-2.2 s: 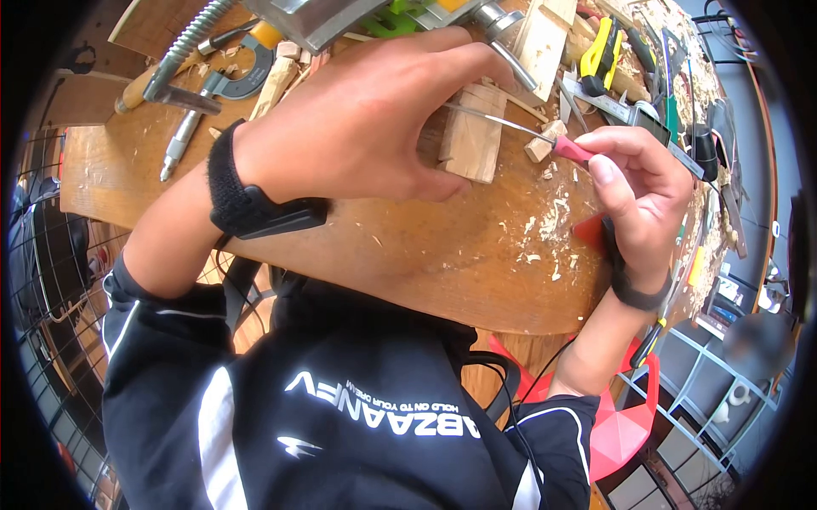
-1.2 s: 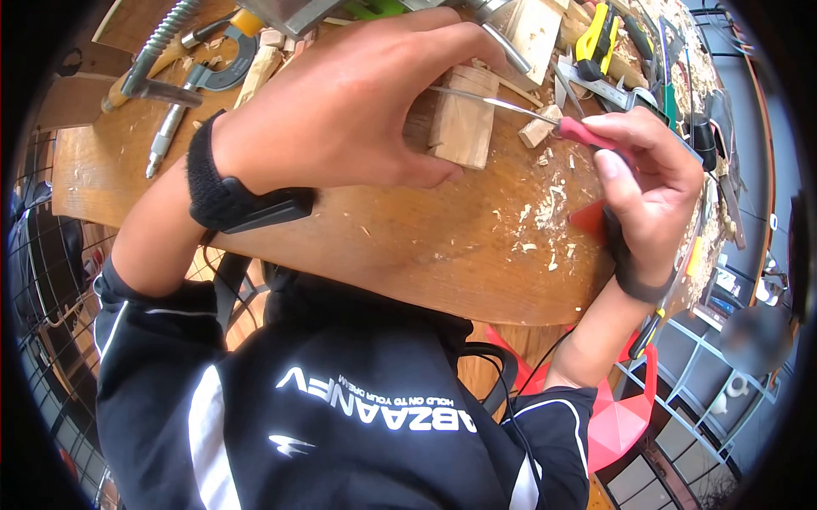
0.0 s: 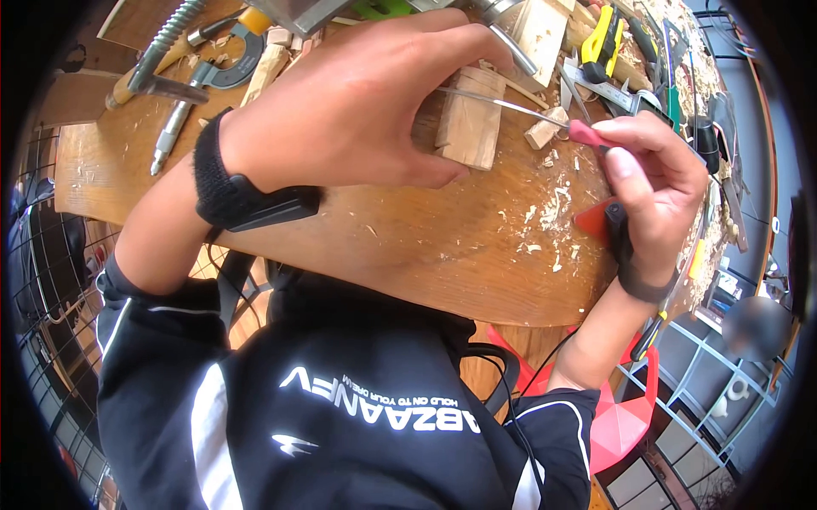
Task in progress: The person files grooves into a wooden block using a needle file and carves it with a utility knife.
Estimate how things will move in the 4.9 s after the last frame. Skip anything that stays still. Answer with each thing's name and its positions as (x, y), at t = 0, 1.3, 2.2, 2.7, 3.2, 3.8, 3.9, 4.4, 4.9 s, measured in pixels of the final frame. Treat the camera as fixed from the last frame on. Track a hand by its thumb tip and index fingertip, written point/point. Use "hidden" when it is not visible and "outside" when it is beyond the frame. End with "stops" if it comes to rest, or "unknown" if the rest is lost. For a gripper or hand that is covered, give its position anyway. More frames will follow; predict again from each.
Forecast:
left hand: (466, 171)/(519, 64) (441, 151)/(505, 66) (447, 148)/(513, 64) (444, 143)/(511, 62) (445, 149)/(511, 65) (448, 148)/(516, 62) (449, 147)/(514, 63) (446, 145)/(513, 64) (441, 146)/(507, 62)
right hand: (610, 152)/(599, 125) (617, 148)/(607, 123) (619, 150)/(611, 128) (599, 158)/(589, 135) (614, 148)/(609, 123) (613, 154)/(608, 131) (598, 156)/(592, 136) (623, 148)/(619, 127) (611, 153)/(607, 134)

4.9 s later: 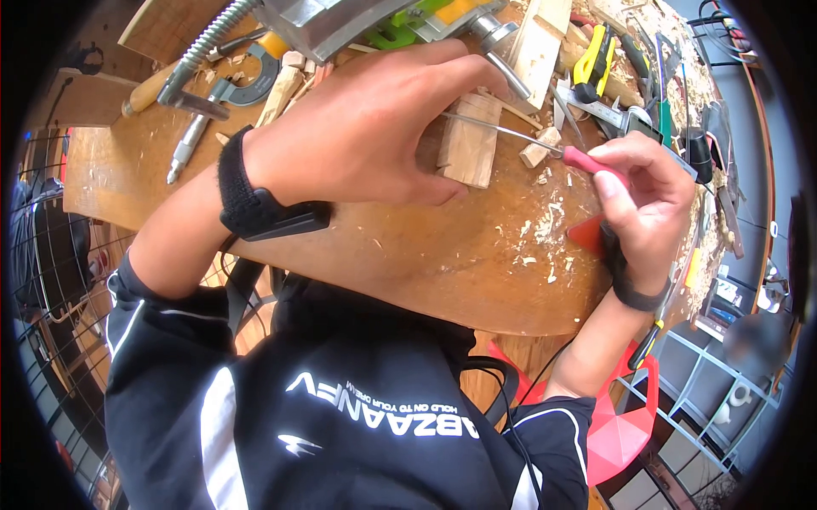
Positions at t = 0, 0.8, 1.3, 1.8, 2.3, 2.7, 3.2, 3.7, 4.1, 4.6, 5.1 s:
red-handled needle file: (539, 143) (553, 142) (539, 140) (529, 144) (532, 144) (541, 141) (536, 142) (534, 144) (521, 145) (532, 145) (536, 138)
left hand: (443, 168)/(503, 91) (446, 161)/(507, 84) (452, 163)/(515, 81) (445, 172)/(505, 95) (447, 172)/(506, 96) (446, 172)/(507, 94) (448, 171)/(508, 93) (448, 169)/(508, 92) (447, 169)/(506, 93) (445, 170)/(505, 94) (465, 203)/(513, 98)
right hand: (599, 172)/(594, 154) (619, 155)/(609, 147) (604, 154)/(599, 150) (589, 169)/(583, 154) (583, 174)/(586, 153) (597, 172)/(598, 148) (595, 167)/(593, 147) (595, 162)/(586, 146) (580, 176)/(572, 153) (592, 164)/(581, 144) (598, 170)/(590, 144)

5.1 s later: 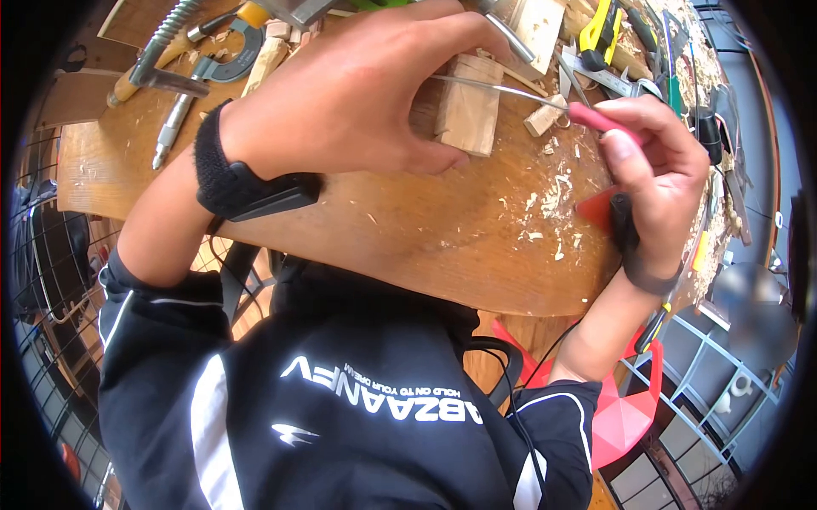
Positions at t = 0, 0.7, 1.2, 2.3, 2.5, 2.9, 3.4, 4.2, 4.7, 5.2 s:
red-handled needle file: (541, 101) (519, 124) (545, 109) (561, 96) (560, 91) (561, 89) (565, 104) (559, 101) (530, 79) (537, 89)
left hand: (464, 168)/(514, 54) (465, 167)/(518, 50) (461, 163)/(516, 46) (453, 153)/(497, 38) (447, 146)/(471, 40) (462, 139)/(471, 35) (460, 141)/(497, 40) (460, 142)/(498, 39) (456, 130)/(507, 43) (456, 134)/(514, 38)
right hand: (610, 137)/(601, 108) (560, 150)/(575, 108) (568, 149)/(574, 130) (619, 119)/(617, 97) (613, 111)/(610, 97) (614, 109)/(606, 94) (615, 135)/(605, 122) (617, 120)/(606, 106) (573, 90)/(577, 84) (587, 109)/(584, 93)

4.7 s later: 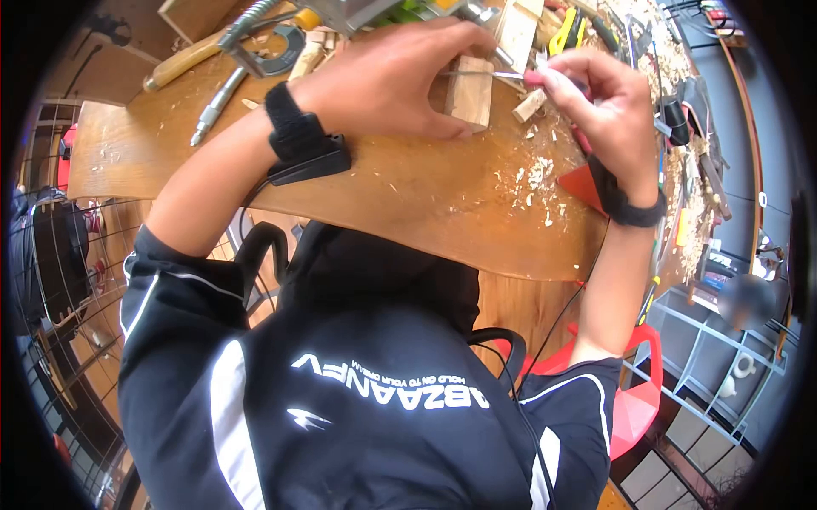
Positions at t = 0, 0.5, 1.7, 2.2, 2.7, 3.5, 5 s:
red-handled needle file: (511, 75) (516, 83) hidden hidden hidden (559, 95) (555, 77)
left hand: (458, 116)/(493, 50) (459, 118)/(497, 47) (468, 131)/(507, 57) (430, 92)/(466, 27) (435, 70)/(457, 14) (461, 130)/(509, 58) (465, 129)/(498, 45)
right hand: (542, 80)/(545, 76) (554, 93)/(551, 82) (546, 85)/(536, 72) (513, 62)/(501, 51) (673, 317)/(665, 304) (570, 88)/(558, 87) (603, 75)/(592, 67)

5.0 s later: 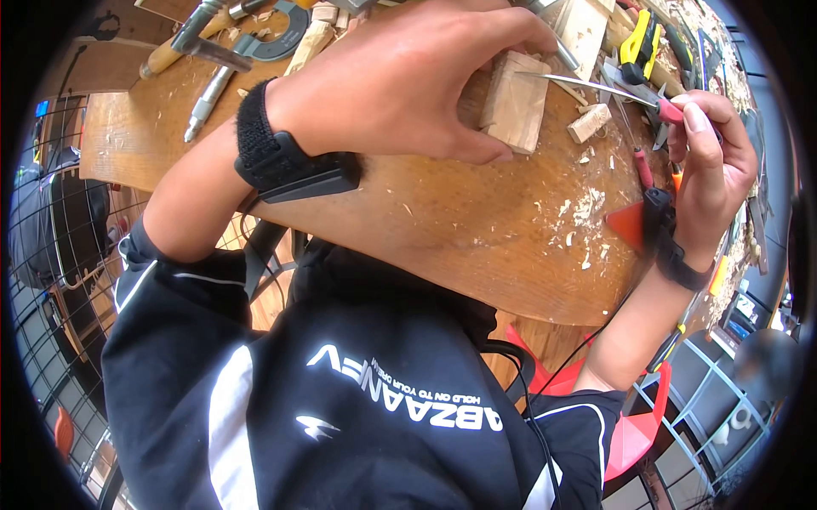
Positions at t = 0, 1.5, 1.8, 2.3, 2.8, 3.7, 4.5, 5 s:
red-handled needle file: (625, 94) (612, 101) (617, 103) (606, 101) (601, 97) (665, 83) (715, 61) (709, 60)
left hand: (503, 156)/(561, 44) (503, 152)/(555, 38) (498, 149)/(555, 42) (501, 152)/(556, 39) (498, 153)/(556, 40) (492, 141)/(541, 47) (490, 137)/(560, 47) (488, 140)/(559, 45)
right hand: (686, 108)/(673, 93) (667, 112)/(652, 104) (668, 112)/(652, 106) (651, 109)/(636, 106) (649, 105)/(638, 93) (734, 109)/(707, 75) (700, 91)/(690, 61) (707, 82)/(678, 58)

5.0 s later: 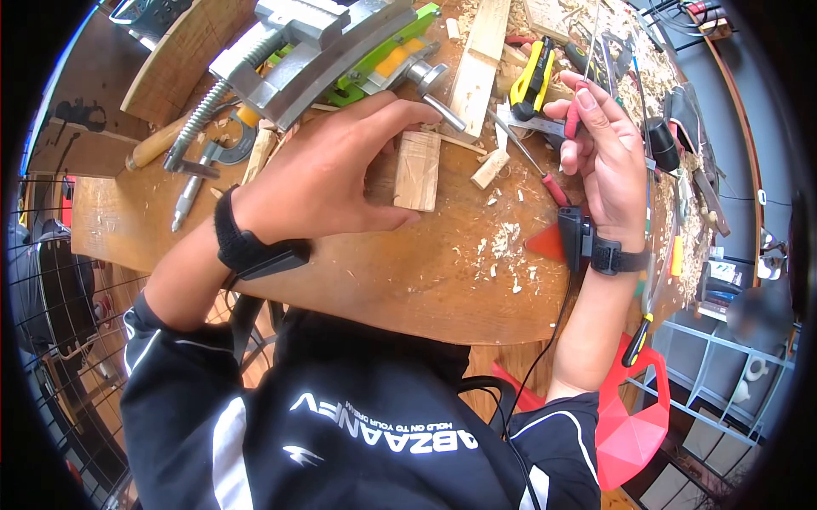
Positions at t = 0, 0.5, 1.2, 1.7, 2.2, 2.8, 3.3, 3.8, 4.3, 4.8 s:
red-handled needle file: (587, 70) (592, 60) (586, 73) (564, 73) (549, 72) (551, 74) (532, 73) (543, 72) (509, 110) (500, 128)
right hand: (585, 94)/(561, 81) (560, 108)/(559, 81) (540, 124)/(551, 105) (534, 130)/(533, 100) (531, 131)/(526, 105) (527, 133)/(528, 106) (524, 139)/(526, 104) (529, 133)/(525, 105) (579, 130)/(550, 107) (569, 126)/(546, 108)

